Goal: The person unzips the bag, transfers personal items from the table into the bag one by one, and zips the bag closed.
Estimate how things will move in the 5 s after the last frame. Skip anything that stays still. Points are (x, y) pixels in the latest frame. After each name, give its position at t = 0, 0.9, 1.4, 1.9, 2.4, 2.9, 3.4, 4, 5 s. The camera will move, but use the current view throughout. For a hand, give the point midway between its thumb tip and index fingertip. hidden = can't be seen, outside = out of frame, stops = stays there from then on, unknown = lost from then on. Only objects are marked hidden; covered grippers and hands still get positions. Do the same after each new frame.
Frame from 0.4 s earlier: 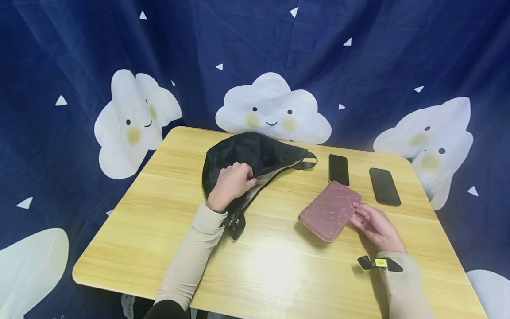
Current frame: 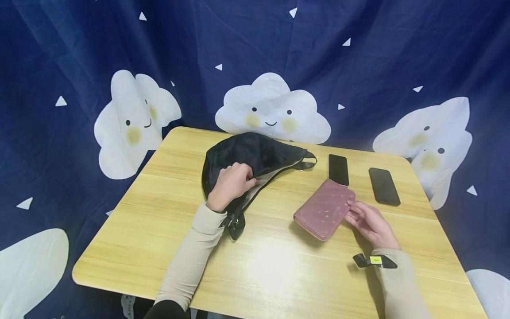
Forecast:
mauve zip wallet: (324, 210) (318, 209) (314, 209) (307, 207) (296, 207) (289, 206) (285, 205) (279, 201) (275, 197)
right hand: (349, 203) (341, 202) (338, 201) (330, 198) (318, 196) (311, 194) (307, 193) (301, 189) (296, 183)

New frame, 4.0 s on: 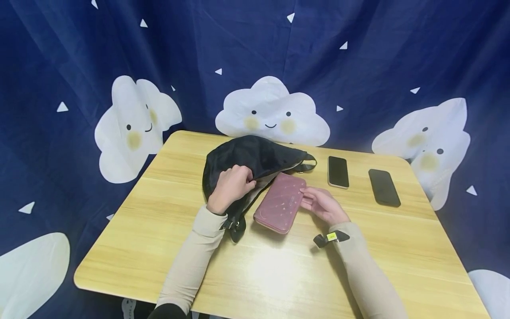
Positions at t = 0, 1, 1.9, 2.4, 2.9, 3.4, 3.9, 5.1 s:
mauve zip wallet: (280, 203) (275, 199) (275, 190) (274, 188) (273, 187) (272, 185) (273, 182) (271, 176)
right hand: (301, 191) (295, 185) (294, 179) (293, 177) (290, 178) (289, 175) (291, 175) (282, 174)

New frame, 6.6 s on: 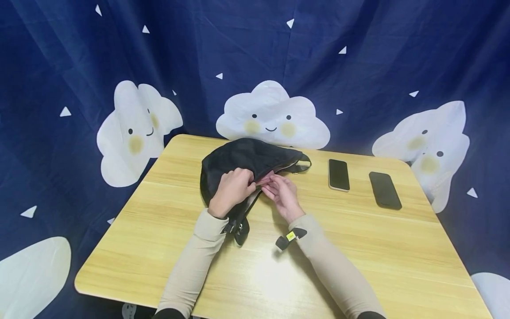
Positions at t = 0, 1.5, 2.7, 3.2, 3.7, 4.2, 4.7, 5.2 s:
right hand: (270, 177) (258, 183) (294, 176) (319, 169) (349, 170) (374, 177) (391, 185) (396, 192)

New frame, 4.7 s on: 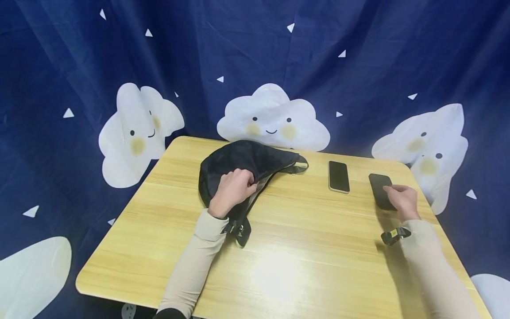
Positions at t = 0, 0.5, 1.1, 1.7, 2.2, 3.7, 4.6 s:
right hand: (391, 186) (396, 193) (389, 201) (390, 203) (386, 206) (390, 205) (391, 201)

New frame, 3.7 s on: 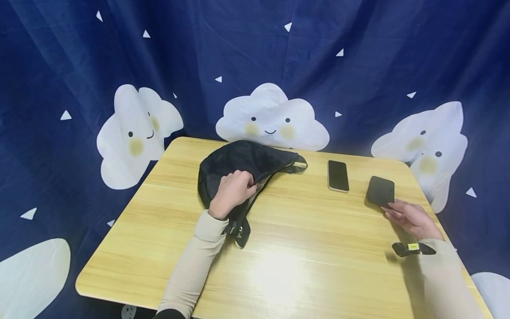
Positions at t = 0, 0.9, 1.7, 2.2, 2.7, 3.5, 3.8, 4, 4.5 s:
black smartphone: (380, 191) (381, 192) (379, 193) (379, 193) (378, 192) (374, 192) (372, 191) (370, 190) (366, 188)
right hand: (389, 205) (391, 200) (392, 203) (393, 204) (392, 203) (388, 202) (387, 201) (385, 201) (379, 199)

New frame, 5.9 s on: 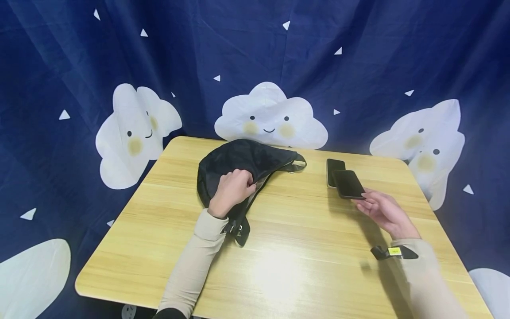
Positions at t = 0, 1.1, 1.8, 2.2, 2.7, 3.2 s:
black smartphone: (350, 184) (330, 185) (311, 185) (301, 185) (295, 181) (290, 179)
right hand: (361, 194) (344, 194) (325, 192) (315, 191) (308, 188) (301, 185)

